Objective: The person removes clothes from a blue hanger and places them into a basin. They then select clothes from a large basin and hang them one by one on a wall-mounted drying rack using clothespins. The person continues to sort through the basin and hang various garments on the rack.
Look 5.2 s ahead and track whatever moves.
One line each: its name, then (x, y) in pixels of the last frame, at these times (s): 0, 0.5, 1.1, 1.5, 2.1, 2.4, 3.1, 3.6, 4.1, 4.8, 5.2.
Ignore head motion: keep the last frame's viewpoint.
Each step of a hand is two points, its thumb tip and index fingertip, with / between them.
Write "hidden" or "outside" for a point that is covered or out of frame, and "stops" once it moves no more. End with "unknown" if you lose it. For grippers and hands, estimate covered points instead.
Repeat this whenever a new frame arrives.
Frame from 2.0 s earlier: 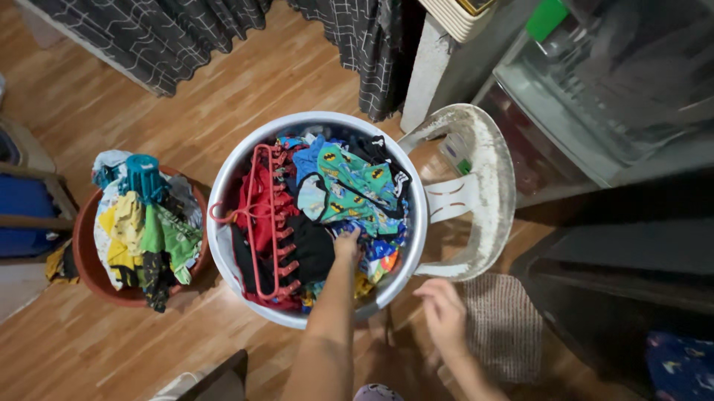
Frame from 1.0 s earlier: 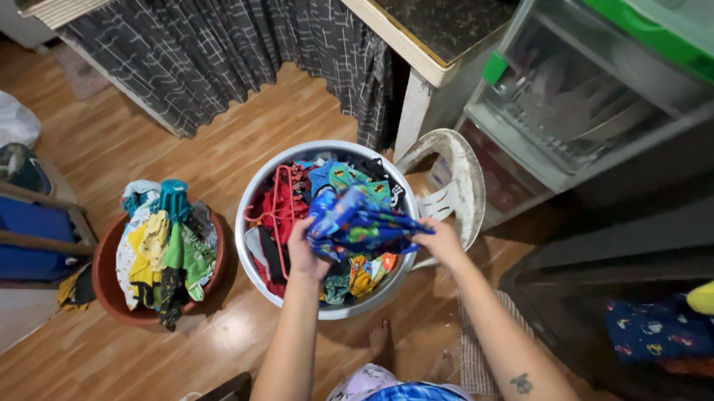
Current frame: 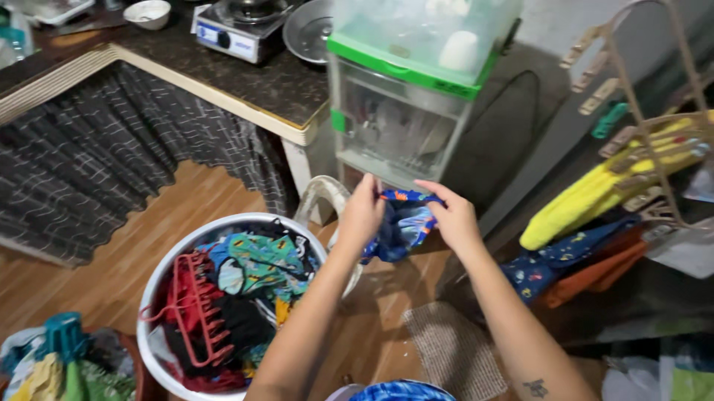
blue multicolor-print shorts: (399, 225) (457, 227) (460, 240) (505, 254) (523, 258) (515, 256) (577, 271) (540, 247) (568, 253) stops
green cartoon-print garment: (257, 264) (257, 264) (257, 264) (257, 264) (257, 264) (257, 264) (257, 264) (257, 264) (257, 264) (257, 255) (290, 285)
beige clip hanger: (653, 117) (653, 117) (653, 117) (653, 117) (653, 117) (653, 117) (676, 134) (661, 144) hidden hidden hidden
left hand: (382, 198)/(379, 190) (445, 206)/(455, 208) (420, 204)/(411, 201) (489, 221)/(484, 204) (452, 233)/(451, 233) (562, 212)/(549, 207) (664, 200)/(656, 189) (672, 217)/(666, 193) (434, 279)/(432, 275) (292, 324)/(293, 321) (266, 299)/(268, 295)
right hand: (431, 205)/(420, 185) (478, 208)/(477, 195) (537, 221)/(528, 219) (522, 225)/(521, 203) (585, 225)/(583, 214) (633, 190)/(626, 184) (699, 201)/(674, 184) (674, 210)/(666, 196) (531, 273)/(555, 261) (263, 287)/(260, 265) (310, 321)/(308, 312)

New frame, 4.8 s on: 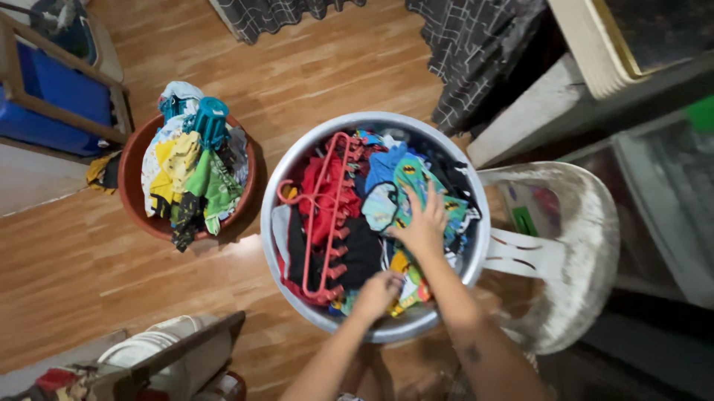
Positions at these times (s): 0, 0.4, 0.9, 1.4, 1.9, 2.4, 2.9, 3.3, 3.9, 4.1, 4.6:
green cartoon-print garment: (418, 195) (423, 242) (423, 290) stops
plain bright blue underwear: (383, 165) (383, 165) (408, 184) (404, 243) (555, 344) outside outside outside outside outside outside
left hand: (397, 283)/(399, 279) (392, 248)/(397, 245) (409, 234)/(412, 214) (368, 263)/(379, 262) (427, 236)/(430, 218) outside outside outside outside outside outside
right hand: (396, 229)/(408, 201) (413, 286)/(416, 273) (420, 235)/(420, 230) (431, 255)/(434, 238) (648, 335)/(626, 314) outside outside outside outside outside outside

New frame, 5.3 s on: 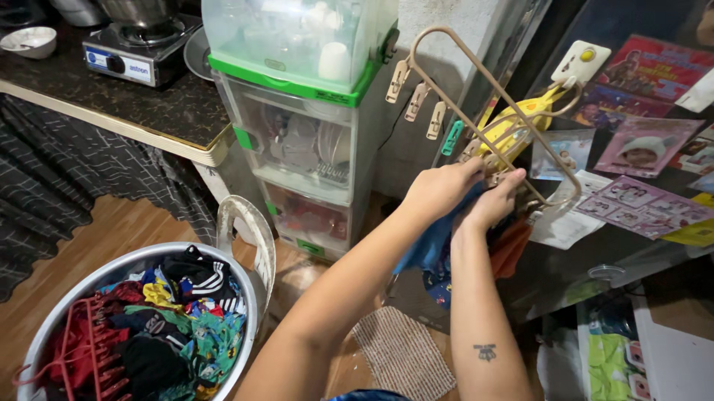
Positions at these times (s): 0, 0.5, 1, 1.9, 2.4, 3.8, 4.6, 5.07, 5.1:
plain bright blue underwear: (430, 243) (435, 257) (422, 228) stops
red clip hanger: (86, 351) (86, 351) (86, 351) (66, 354) (79, 352) (53, 377) (192, 268) (219, 291) (217, 291)
brown briefs with white waistband: hidden hidden hidden hidden hidden (116, 322) (116, 322) (143, 334) (143, 334)
bright red shorts: (80, 340) (80, 340) (80, 340) (80, 340) (80, 340) (80, 340) (80, 340) (102, 376) (99, 377)
navy garment with white stripes: (203, 278) (203, 278) (203, 278) (203, 278) (203, 278) (162, 285) outside stops
red and black patterned garment: (126, 292) (126, 292) (126, 292) (126, 292) (159, 323) hidden hidden hidden hidden
left hand: (479, 178)/(474, 171) (487, 187)/(485, 171) (365, 240)/(362, 232) (131, 374)/(114, 366) (122, 377)/(109, 372) outside (172, 326)/(144, 316) (161, 341)/(157, 342) (162, 344)/(158, 346)
right hand: (522, 172)/(499, 164) (517, 177)/(497, 169) (393, 235)/(407, 224) (152, 312)/(144, 293) (215, 335)/(209, 327) (241, 323)/(254, 301) (196, 311)/(205, 296) (225, 304)/(231, 297) (224, 304)/(231, 296)

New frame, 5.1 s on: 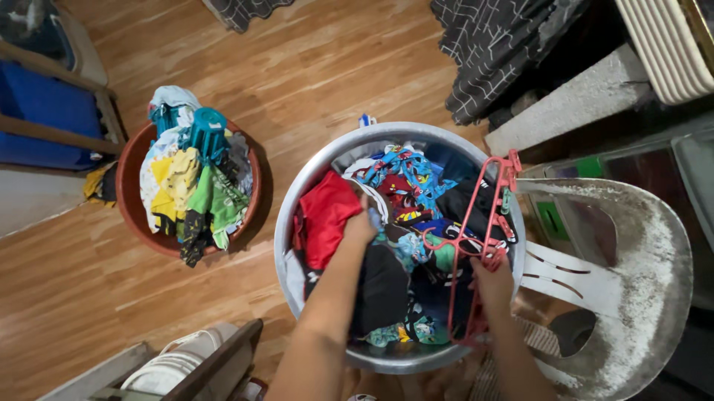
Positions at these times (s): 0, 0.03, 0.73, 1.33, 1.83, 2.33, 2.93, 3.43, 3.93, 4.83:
red clip hanger: (482, 245) (480, 244) (472, 252) (468, 270) stops
brown briefs with white waistband: (374, 203) (372, 202) (372, 215) (414, 276) (452, 376) outside outside outside outside hidden
bright red shorts: (327, 217) (324, 216) (330, 235) stops
pale blue garment: hidden hidden (389, 247) (413, 352) (383, 362) stops
left hand: (378, 216)/(372, 208) (377, 218)/(370, 211) (371, 216)/(370, 218) (389, 282)/(396, 278) (444, 333)/(459, 323) outside outside outside outside unknown
right hand: (473, 259)/(481, 254) (472, 259)/(482, 254) (466, 270)/(486, 259) (451, 299)/(460, 262) (462, 354)/(473, 309) outside outside outside outside unknown

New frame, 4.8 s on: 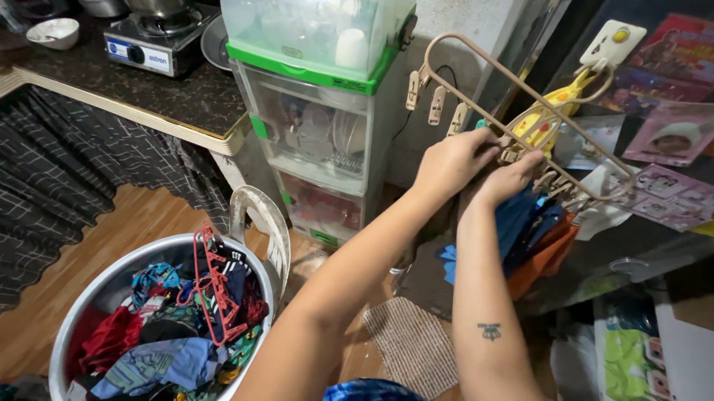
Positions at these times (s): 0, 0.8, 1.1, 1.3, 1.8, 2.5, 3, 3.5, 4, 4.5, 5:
brown briefs with white waistband: (437, 239) (471, 182) (420, 242) stops
black briefs with gray waistband: (114, 400) (114, 400) (114, 400) (114, 400) (114, 400) (174, 326) (211, 292) (307, 255) (369, 232) (359, 249) (379, 276)
pale blue garment: (162, 365) (162, 365) (162, 365) (162, 365) (197, 364) (195, 348) (193, 336) stops
beige clip hanger: (530, 120) hidden hidden hidden hidden hidden hidden (526, 96) stops
left hand: (497, 153)/(493, 145) (467, 201)/(461, 181) (359, 266)/(358, 256) (268, 310)/(270, 304) (193, 345)/(194, 335) (124, 314)/(114, 315) (189, 308)/(179, 290) (290, 274)/(296, 271) (307, 217)/(292, 187) (303, 222)/(302, 219) (370, 251)/(374, 211)
right hand: (542, 156)/(533, 138) (486, 193)/(500, 186) (420, 272)/(432, 264) (341, 290)/(342, 282) (246, 314)/(242, 316) (194, 299)/(180, 271) (246, 230)/(240, 226) (338, 212)/(328, 206) (456, 208)/(456, 197) (439, 217)/(438, 213) (409, 223)/(406, 222)

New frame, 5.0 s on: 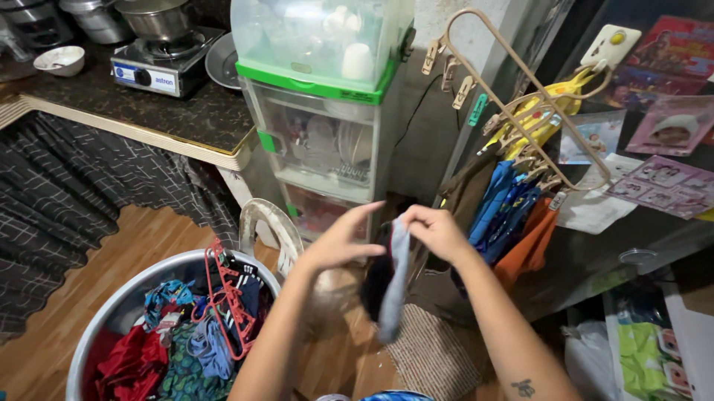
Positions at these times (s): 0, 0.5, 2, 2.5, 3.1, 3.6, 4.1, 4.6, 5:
red clip hanger: (226, 301) (226, 301) (226, 301) (226, 301) (180, 293) (102, 276) stops
black briefs with gray waistband: (386, 276) (386, 249) (455, 175) (398, 247) hidden hidden hidden hidden hidden
bright red shorts: (132, 359) (132, 359) (132, 359) (132, 359) (131, 356) (184, 314) (179, 285) stops
dark green patterned garment: (184, 370) (184, 370) (184, 370) (184, 370) (184, 370) (184, 370) (141, 367) hidden hidden
dark red garment: outside outside outside outside outside outside (84, 351) (142, 312) (157, 328)
beige clip hanger: (528, 100) (513, 101) hidden hidden hidden hidden hidden hidden hidden
left hand: (376, 253)/(377, 215) (423, 168)/(417, 172) (439, 176)/(440, 155) (269, 328)/(268, 315) (167, 381)/(145, 365) (186, 336)/(182, 326) (153, 359)/(141, 358) (211, 308)/(206, 291) (199, 325)/(198, 322)
right hand: (411, 225)/(407, 224) (470, 136)/(478, 133) (456, 181)/(479, 162) (300, 272)/(294, 266) (217, 331)/(214, 334) (220, 302)/(221, 299) (204, 304)/(187, 288) (233, 279)/(229, 271) (223, 292)/(224, 283)

